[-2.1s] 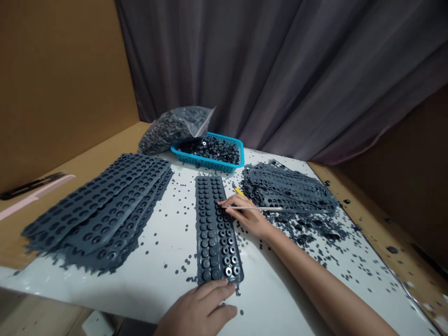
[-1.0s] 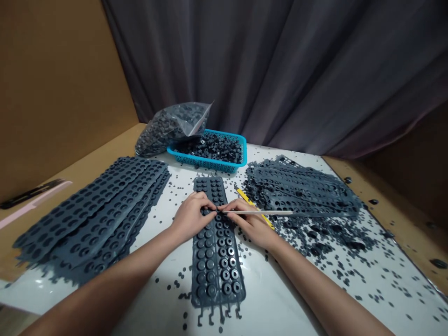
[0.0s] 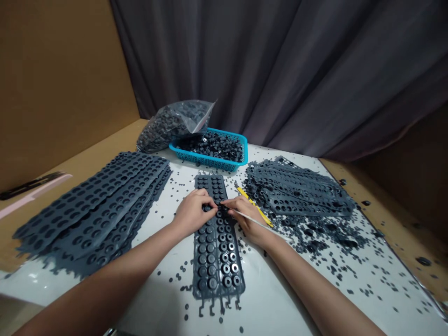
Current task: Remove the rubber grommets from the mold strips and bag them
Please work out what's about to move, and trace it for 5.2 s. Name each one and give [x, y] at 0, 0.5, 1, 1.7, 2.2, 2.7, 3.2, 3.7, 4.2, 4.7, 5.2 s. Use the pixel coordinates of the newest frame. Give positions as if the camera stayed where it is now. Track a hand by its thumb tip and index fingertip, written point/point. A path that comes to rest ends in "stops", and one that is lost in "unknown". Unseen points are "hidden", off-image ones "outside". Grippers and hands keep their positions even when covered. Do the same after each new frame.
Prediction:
thin white stick tool: [252, 219] [254, 215] [244, 229] [260, 199] [250, 221] [256, 206] [256, 209] [256, 206] [255, 212] [255, 215] [257, 211]
left hand: [215, 207]/[216, 210] [215, 207]/[214, 200] [214, 207]/[217, 188] stops
right hand: [230, 211]/[223, 210] [226, 209]/[222, 208] [221, 214]/[217, 209] [232, 198]/[229, 199] [227, 207]/[225, 204] [233, 193]/[230, 193] [228, 204]/[225, 204] [229, 205]/[228, 208] [228, 207]/[224, 206] [228, 207]/[222, 205] [230, 202]/[226, 202]

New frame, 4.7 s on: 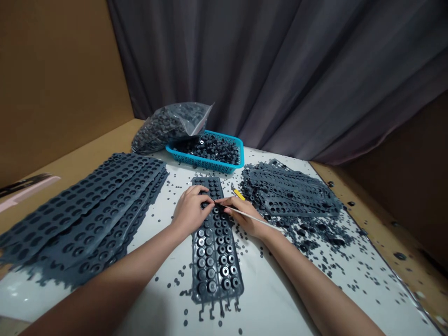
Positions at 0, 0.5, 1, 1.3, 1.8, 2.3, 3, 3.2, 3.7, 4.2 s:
thin white stick tool: [252, 217] [254, 214] [245, 216] [242, 216] [242, 207] [249, 200] [250, 196] [247, 196] [239, 197] [241, 195]
left hand: [212, 203]/[213, 205] [212, 204]/[213, 203] [212, 207]/[212, 188] unknown
right hand: [225, 210]/[220, 208] [228, 204]/[224, 204] [221, 207]/[217, 204] [221, 198]/[217, 197] [218, 200]/[216, 198] [226, 195]/[222, 195] [228, 189]/[225, 187] [224, 193]/[222, 193] [224, 186]/[222, 185] [218, 193]/[215, 192]

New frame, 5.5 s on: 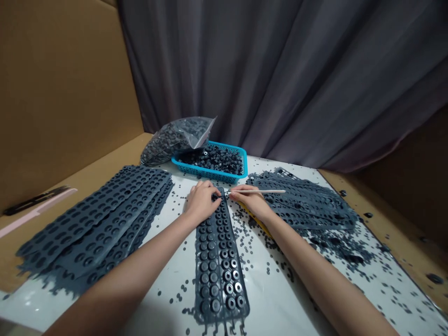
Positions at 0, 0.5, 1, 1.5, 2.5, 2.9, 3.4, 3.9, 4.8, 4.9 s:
thin white stick tool: [257, 191] [255, 198] [254, 201] [251, 205] [251, 201] stops
right hand: [231, 193]/[231, 194] [229, 201]/[227, 202] [227, 201]/[225, 201] stops

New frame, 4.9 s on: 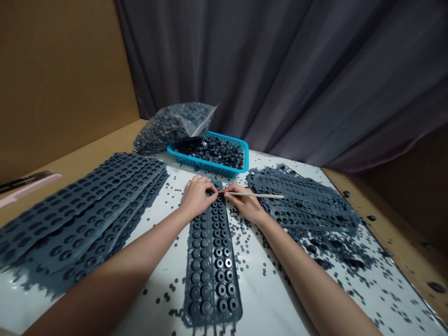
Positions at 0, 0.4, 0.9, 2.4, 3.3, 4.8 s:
thin white stick tool: [253, 194] [252, 196] [261, 190] [251, 191] [244, 187] [242, 187]
left hand: [216, 192]/[217, 194] [216, 193]/[217, 195] [216, 194]/[216, 192] [218, 195]/[217, 179] [217, 194]/[210, 175] [218, 194]/[210, 176]
right hand: [225, 194]/[222, 195] [225, 193]/[222, 195] [232, 187]/[230, 187] [228, 184]/[225, 185] [226, 182]/[223, 183] [216, 186]/[215, 187]

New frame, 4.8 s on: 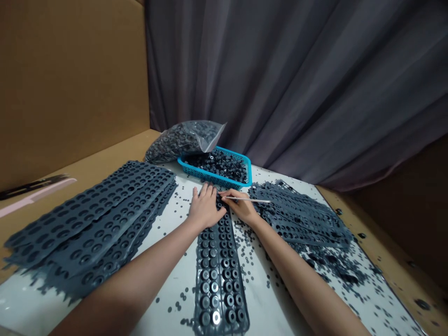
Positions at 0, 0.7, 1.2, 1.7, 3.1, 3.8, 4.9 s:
dark gray rubber mold strip: [218, 250] [218, 251] [218, 251] [217, 251] [231, 251] stops
thin white stick tool: [247, 200] [250, 199] [248, 203] [260, 204] [299, 216] [304, 220] [295, 212]
left hand: [224, 205]/[216, 188] [225, 206]/[217, 188] [224, 206]/[216, 188] [224, 206]/[218, 191] [238, 200]/[240, 187] [240, 202]/[243, 190] [240, 198]/[243, 190]
right hand: [223, 198]/[222, 199] [225, 199]/[224, 200] [224, 202]/[222, 203] [236, 196]/[233, 195] [253, 203]/[252, 205] [256, 203]/[256, 203] [255, 200]/[253, 201]

